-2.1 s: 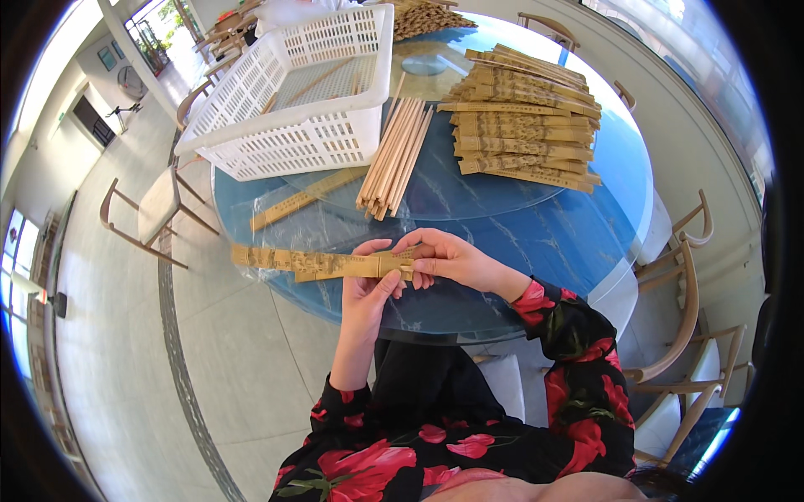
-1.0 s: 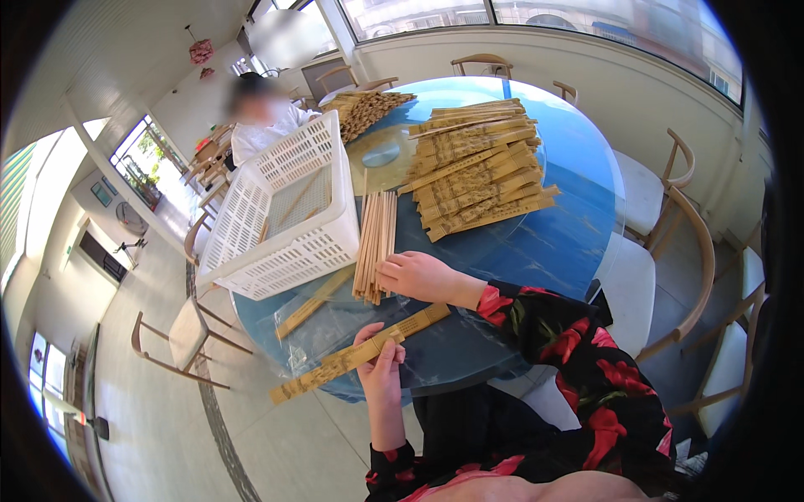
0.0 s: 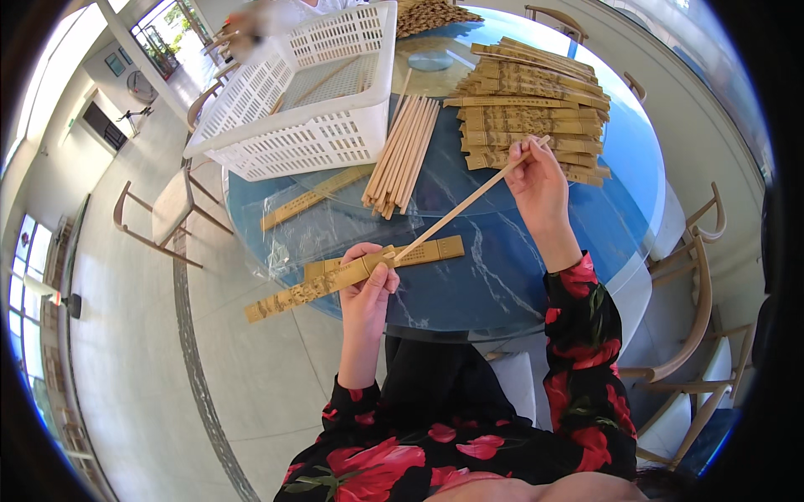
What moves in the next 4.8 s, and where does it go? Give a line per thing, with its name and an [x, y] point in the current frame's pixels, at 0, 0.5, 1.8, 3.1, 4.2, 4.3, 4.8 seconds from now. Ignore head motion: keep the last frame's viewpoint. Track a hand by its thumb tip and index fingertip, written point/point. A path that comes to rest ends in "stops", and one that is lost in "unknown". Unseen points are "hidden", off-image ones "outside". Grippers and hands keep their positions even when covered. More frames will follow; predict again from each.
printed tan paper chopstick sleeve: [320, 286] [322, 285] [317, 296] [386, 227] [396, 227] [396, 227] [385, 247]
wooden chopstick: [470, 201] [473, 201] [440, 218] [478, 186] hidden hidden hidden
left hand: [381, 266]/[373, 248] [378, 265]/[371, 247] [327, 261]/[369, 242] [284, 262]/[297, 237] [295, 263]/[309, 248] [294, 263]/[308, 250] [290, 268]/[294, 255]
right hand: [537, 141]/[530, 148] [539, 146]/[531, 149] [493, 178]/[478, 189] [530, 152]/[513, 167] [479, 181]/[436, 191] [475, 183]/[431, 191] [471, 214]/[426, 216]

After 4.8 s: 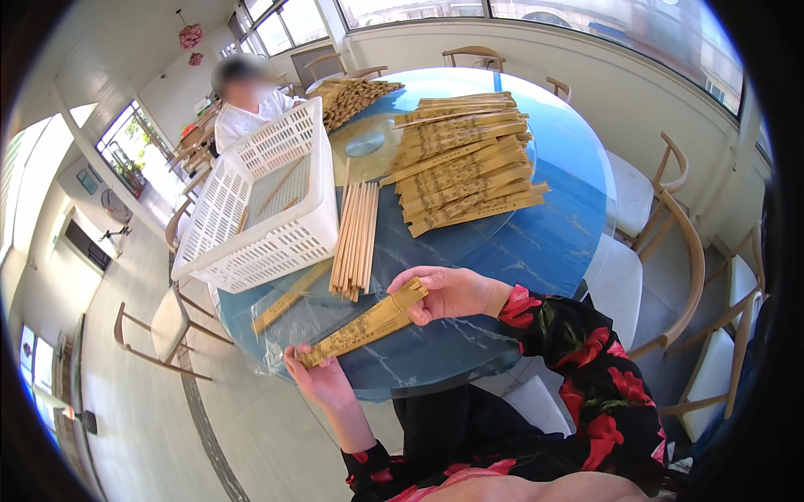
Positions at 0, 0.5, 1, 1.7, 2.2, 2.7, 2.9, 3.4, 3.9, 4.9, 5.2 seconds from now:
printed tan paper chopstick sleeve: [364, 324] [367, 323] [367, 325] [406, 285] hidden hidden hidden hidden hidden hidden hidden
wooden chopstick: hidden hidden hidden hidden hidden hidden hidden hidden [386, 249] [392, 299] [387, 304]
left hand: [290, 360]/[291, 348] [291, 356]/[295, 351] [290, 357]/[291, 352] [334, 340]/[325, 324] [336, 342]/[336, 331] [374, 333]/[371, 328] [374, 306]/[372, 295] [367, 296]/[366, 282] [369, 309]/[363, 306] [394, 327]/[388, 316] [390, 325]/[388, 316]
right hand: [424, 275]/[389, 288] [423, 278]/[403, 287] [421, 284]/[407, 292] [416, 260]/[397, 272] [485, 164]/[477, 158] [421, 264]/[412, 263] [418, 265]/[409, 264] [414, 273]/[406, 273] [412, 278]/[406, 277] [435, 308]/[429, 286] [427, 300]/[427, 291]

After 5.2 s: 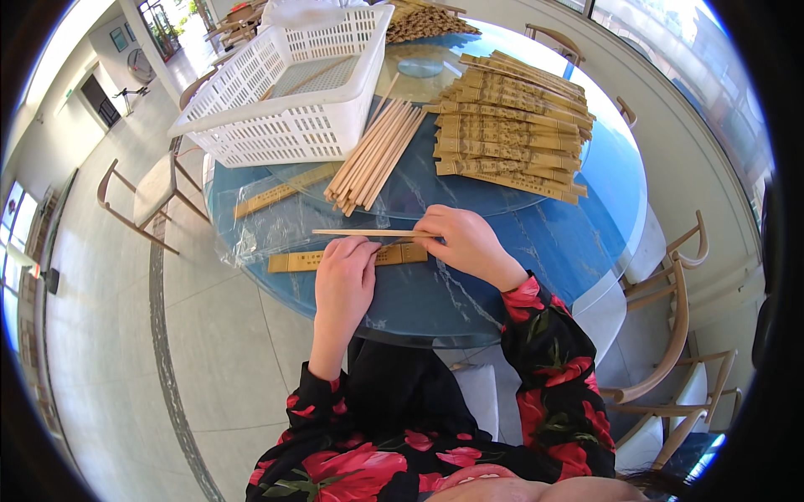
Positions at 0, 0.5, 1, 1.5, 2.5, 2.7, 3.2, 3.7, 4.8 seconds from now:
wooden chopstick: [377, 232] [433, 136] [374, 196] [370, 215] [365, 227] [364, 235] [364, 228] [365, 228] [384, 254]
printed tan paper chopstick sleeve: [352, 257] [406, 217] [335, 250] [338, 262] [340, 277] [340, 279] [342, 280] [338, 279] [314, 271]
left hand: [372, 255]/[374, 245] [353, 252]/[351, 247] [347, 255]/[344, 245] [382, 259]/[377, 256] [399, 281]/[393, 261] [402, 284]/[396, 264] [399, 284]/[394, 262] [392, 281]/[387, 260] [359, 267]/[353, 247]
right hand: [420, 244]/[424, 234] [449, 191]/[452, 198] [412, 232]/[403, 245] [405, 259]/[403, 264] [407, 272]/[404, 274] [408, 277]/[405, 275] [404, 271]/[403, 277] [407, 254]/[400, 259] [458, 243]/[447, 246]

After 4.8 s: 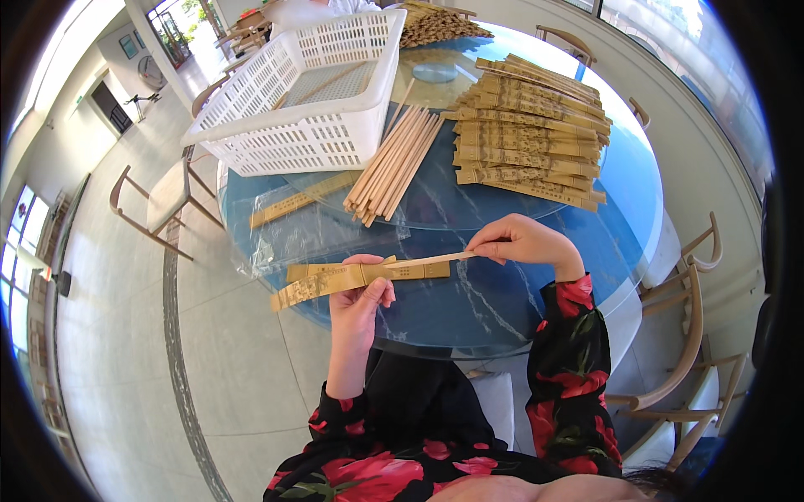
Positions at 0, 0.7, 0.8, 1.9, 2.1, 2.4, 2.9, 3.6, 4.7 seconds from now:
printed tan paper chopstick sleeve: [334, 281] [319, 276] [320, 276] [331, 265] [342, 271] [347, 271] [344, 271] [338, 271] [329, 275]
wooden chopstick: hidden hidden hidden hidden hidden hidden hidden [425, 168] [473, 180]
left hand: [379, 277]/[373, 256] [407, 281]/[396, 249] [403, 280]/[392, 248] [378, 275]/[384, 253] [348, 268]/[362, 255] [355, 269]/[365, 260] [363, 266]/[371, 257] [343, 264]/[352, 254] [333, 268]/[340, 256]
right hand: [479, 252]/[468, 255] [422, 274]/[425, 261] [421, 273]/[423, 257] [418, 268]/[430, 286] [428, 260]/[432, 284] [430, 265]/[428, 290] [428, 254]/[432, 273] [414, 232]/[400, 216] [548, 151]/[541, 150]

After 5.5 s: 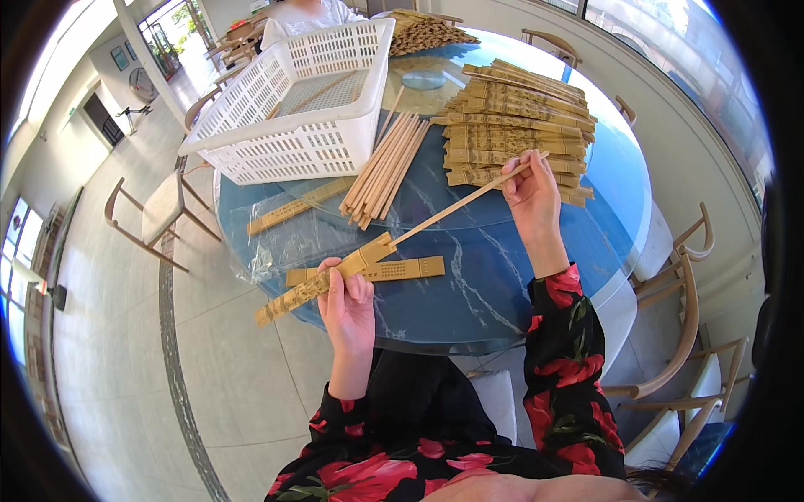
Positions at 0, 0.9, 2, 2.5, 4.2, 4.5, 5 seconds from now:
printed tan paper chopstick sleeve: hidden [322, 281] [320, 280] [324, 258] [371, 246] [367, 247] [412, 220]
wooden chopstick: [471, 198] [400, 238] [391, 259] [414, 233] hidden hidden hidden
right hand: [539, 151]/[527, 160] [445, 207]/[426, 219] [436, 234]/[413, 244] [446, 219]/[436, 222] [452, 212]/[417, 218] [447, 215]/[416, 220] [440, 207]/[415, 216]

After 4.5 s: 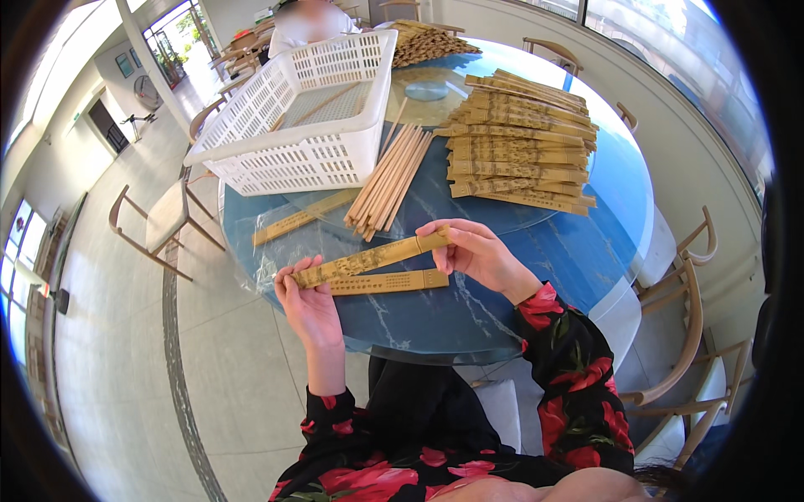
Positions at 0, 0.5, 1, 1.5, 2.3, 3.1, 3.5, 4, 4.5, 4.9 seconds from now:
printed tan paper chopstick sleeve: [372, 259] [416, 232] [476, 179] [510, 134] hidden hidden hidden hidden hidden hidden
printed tan paper chopstick sleeve: [371, 284] [371, 284] [371, 284] [371, 284] [371, 284] [372, 285] [382, 276] [401, 273] stops
left hand: [283, 278]/[287, 269] [326, 269]/[333, 260] [343, 270]/[346, 262] [353, 267]/[356, 260] [397, 288]/[396, 274] [396, 285]/[395, 274] [387, 283]/[388, 273] [387, 284]/[385, 274] stops
right hand: [451, 226]/[420, 232] [444, 219]/[419, 228] [487, 167]/[476, 183] [507, 124]/[492, 132] [428, 276]/[428, 260] [438, 270]/[430, 266] [434, 255]/[433, 250] [438, 239]/[428, 236] [445, 242]/[426, 241] [446, 243]/[427, 244]

